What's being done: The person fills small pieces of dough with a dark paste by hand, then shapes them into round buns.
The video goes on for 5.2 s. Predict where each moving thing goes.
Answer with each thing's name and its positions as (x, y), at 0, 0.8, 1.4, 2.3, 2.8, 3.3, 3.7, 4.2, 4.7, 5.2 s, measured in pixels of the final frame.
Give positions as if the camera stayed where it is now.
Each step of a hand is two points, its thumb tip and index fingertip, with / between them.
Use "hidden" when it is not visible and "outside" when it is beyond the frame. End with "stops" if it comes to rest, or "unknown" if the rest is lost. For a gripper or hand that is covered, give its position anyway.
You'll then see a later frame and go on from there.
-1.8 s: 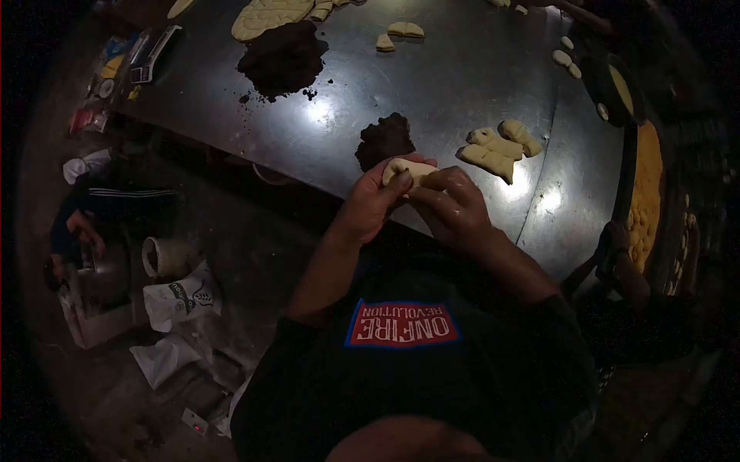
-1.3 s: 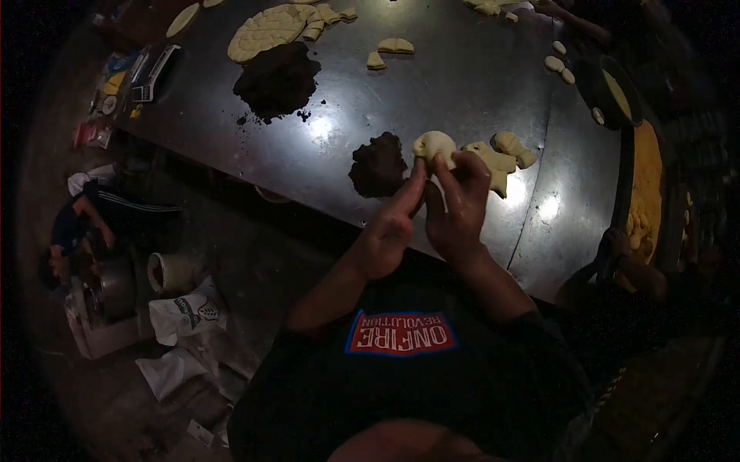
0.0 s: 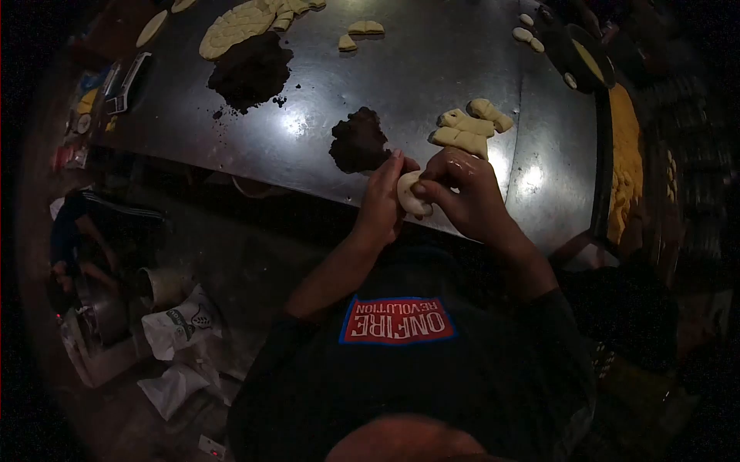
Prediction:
pale dough piece: (413, 193) (451, 186) hidden hidden hidden hidden hidden hidden hidden hidden
pale dough piece: (444, 136) (444, 136) (444, 136) (438, 155) (374, 224) (364, 175) (411, 117) (318, 176) (309, 205) (395, 132)
small lump of dark paste: hidden hidden hidden hidden hidden hidden hidden hidden (393, 165) (402, 149)
left hand: (393, 152)/(416, 166) (385, 179)/(385, 182) (391, 164)/(390, 160) (440, 157)/(430, 151) (368, 230)/(367, 224) (340, 159)/(355, 172) (379, 98)/(400, 108) (303, 166)/(316, 159) (293, 196)/(307, 185) (378, 121)/(401, 120)
right hand: (421, 192)/(425, 179) (447, 139)/(449, 125) (429, 169)/(439, 147) (480, 133)/(475, 129) (415, 215)/(413, 199) (376, 179)/(376, 168) (421, 116)/(424, 109) (395, 157)/(388, 140) (398, 168)/(398, 162) (408, 151)/(399, 132)

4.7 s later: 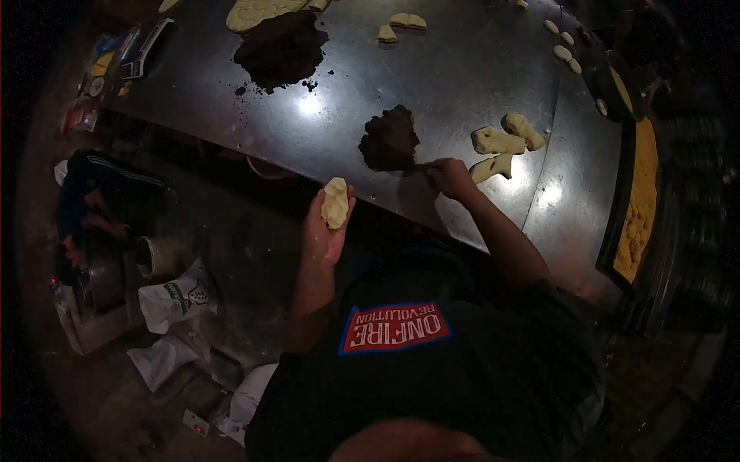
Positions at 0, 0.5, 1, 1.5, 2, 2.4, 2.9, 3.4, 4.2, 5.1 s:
pale dough piece: (335, 202) (437, 141) (451, 141) (433, 171) (468, 126) (495, 101) (481, 165) (442, 197) (485, 215) (484, 223)
small lump of dark paste: (424, 170) (439, 158) (461, 140) hidden hidden hidden hidden hidden hidden hidden
left hand: (321, 191)/(336, 181) (422, 127)/(444, 129) (451, 123)/(461, 116) (417, 156)/(441, 155) (469, 133)/(468, 103) (493, 104)/(475, 78) (469, 140)/(481, 139) (421, 143)/(447, 170) (441, 192)/(439, 198) (470, 165)/(465, 158)
right hand: (429, 174)/(428, 166) (450, 164)/(444, 144) (491, 134)/(482, 116) (434, 203)/(433, 186) (479, 136)/(493, 136) (503, 113)/(513, 96) (501, 168)/(503, 149) (457, 222)/(474, 196) (502, 207)/(500, 204) (479, 187)/(494, 170)

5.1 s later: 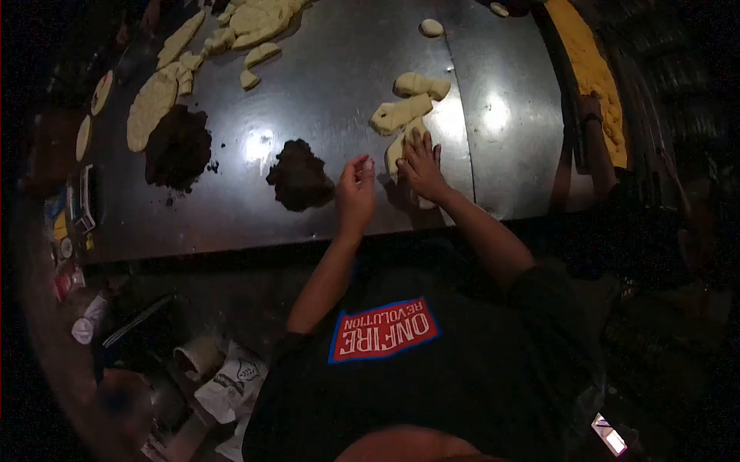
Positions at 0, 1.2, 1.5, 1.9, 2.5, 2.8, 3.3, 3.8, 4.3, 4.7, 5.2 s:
pale dough piece: (414, 131) (384, 228) (387, 252) (456, 214) (312, 241) (316, 190) (288, 217) (274, 233) (289, 224) (310, 176) (315, 161)
pale dough piece: (394, 155) (362, 221) (365, 203) (332, 142) stops
small lump of dark paste: hidden hidden hidden hidden hidden hidden hidden hidden (293, 227) (311, 180) (313, 160)
left hand: (366, 164)/(363, 157) (354, 218)/(359, 200) (348, 173)/(365, 182) (382, 132)/(367, 118) (268, 224)/(311, 224) (272, 197)/(311, 184) (273, 221)/(281, 212) (259, 244)/(266, 230) (270, 232)/(286, 213) (288, 186)/(295, 167) (277, 182)/(296, 163)
right hand: (400, 170)/(408, 144) (376, 205)/(371, 202) (377, 227)/(364, 208) (458, 223)/(448, 189) (310, 248)/(323, 242) (334, 216)/(333, 201) (347, 176)/(332, 162) (324, 175)/(322, 172) (305, 229)/(298, 220) (337, 169)/(333, 170) (330, 181)/(324, 168)

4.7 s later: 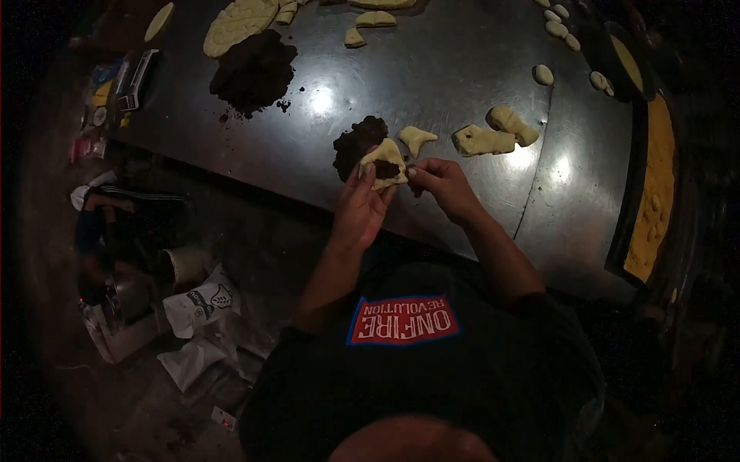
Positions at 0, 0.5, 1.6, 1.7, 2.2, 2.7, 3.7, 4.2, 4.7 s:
pale dough piece: (385, 165) (399, 156) (403, 200) (413, 215) (388, 245) (424, 234) (470, 214) (462, 213) (608, 72)
pale dough piece: (415, 139) (415, 139) (415, 139) (415, 139) (415, 139) (415, 139) (415, 139) (427, 135) (452, 143)
small lump of dark paste: (385, 170) (400, 155) hidden hidden hidden hidden hidden hidden hidden
left hand: (364, 167)/(376, 151) (360, 162)/(380, 148) (371, 209)/(378, 188) (379, 220)/(391, 204) (350, 224)/(375, 228) (417, 199)/(444, 213) (385, 210)/(387, 200) (425, 155)/(426, 135) (454, 144)/(451, 128)
right hand: (414, 171)/(409, 169) (406, 182)/(407, 169) (421, 235)/(419, 208) (432, 242)/(429, 217) (391, 277)/(402, 262) (431, 268)/(434, 257) (444, 175)/(454, 157) (460, 195)/(465, 175) (528, 158)/(539, 139)

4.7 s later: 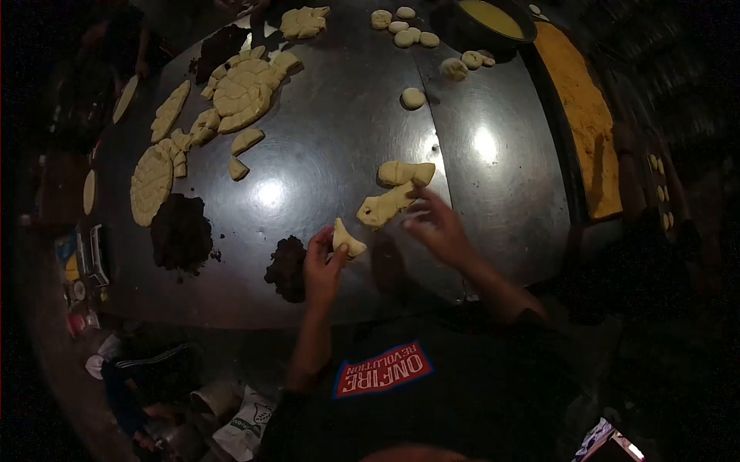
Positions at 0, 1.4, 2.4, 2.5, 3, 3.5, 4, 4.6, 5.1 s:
pale dough piece: (346, 240) (277, 344) (279, 342) (277, 345) (295, 319) (288, 357) (279, 350) (329, 371) (324, 376)
small lump of dark paste: hidden (308, 284) hidden hidden (304, 313) hidden hidden hidden hidden
left hand: (343, 247)/(336, 230) (267, 338)/(273, 327) (268, 343)/(278, 323) (273, 340)/(280, 320) (287, 311)/(289, 288) (292, 356)/(296, 331) (287, 385)/(255, 341) (302, 376)/(311, 363) (271, 379)/(305, 372)
right hand: (413, 221)/(417, 192) (317, 283)/(304, 276) (297, 354)/(285, 347) (298, 354)/(283, 347) (299, 294)/(281, 285) (309, 367)/(292, 366) (304, 362)/(293, 363) (330, 389)/(316, 386) (326, 406)/(320, 402)

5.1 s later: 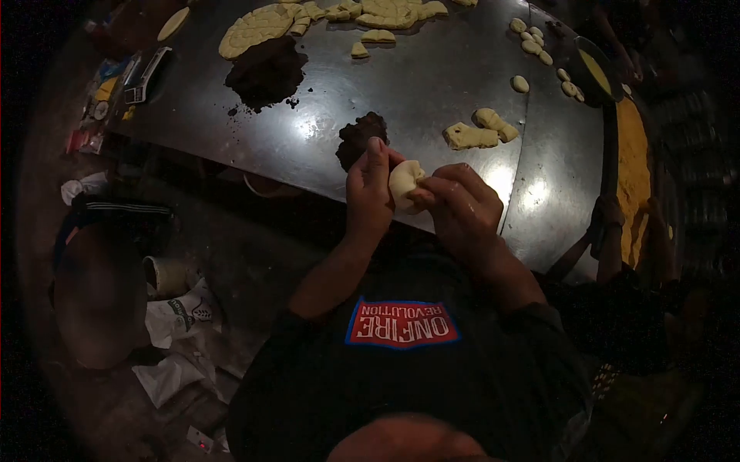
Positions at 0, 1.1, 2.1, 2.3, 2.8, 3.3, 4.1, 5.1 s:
pale dough piece: (407, 186) hidden (541, 121) (585, 63) hidden hidden hidden hidden
pale dough piece: (458, 135) (458, 135) (468, 138) (460, 141) (383, 181) (344, 198) (328, 197) (386, 144)
small lump of dark paste: hidden hidden hidden hidden hidden hidden (384, 162) (389, 148)
left hand: (370, 139)/(400, 161) (391, 183)/(385, 180) (466, 143)/(457, 133) (457, 149)/(451, 141) (375, 183)/(377, 177) (298, 190)/(332, 197) (316, 192)/(328, 187) (372, 140)/(392, 139)
right hand: (413, 197)/(424, 173) (434, 171)/(444, 148) (539, 150)/(538, 146) (506, 143)/(504, 135) (428, 170)/(427, 152) (335, 205)/(348, 199) (392, 170)/(386, 159) (400, 163)/(395, 140)

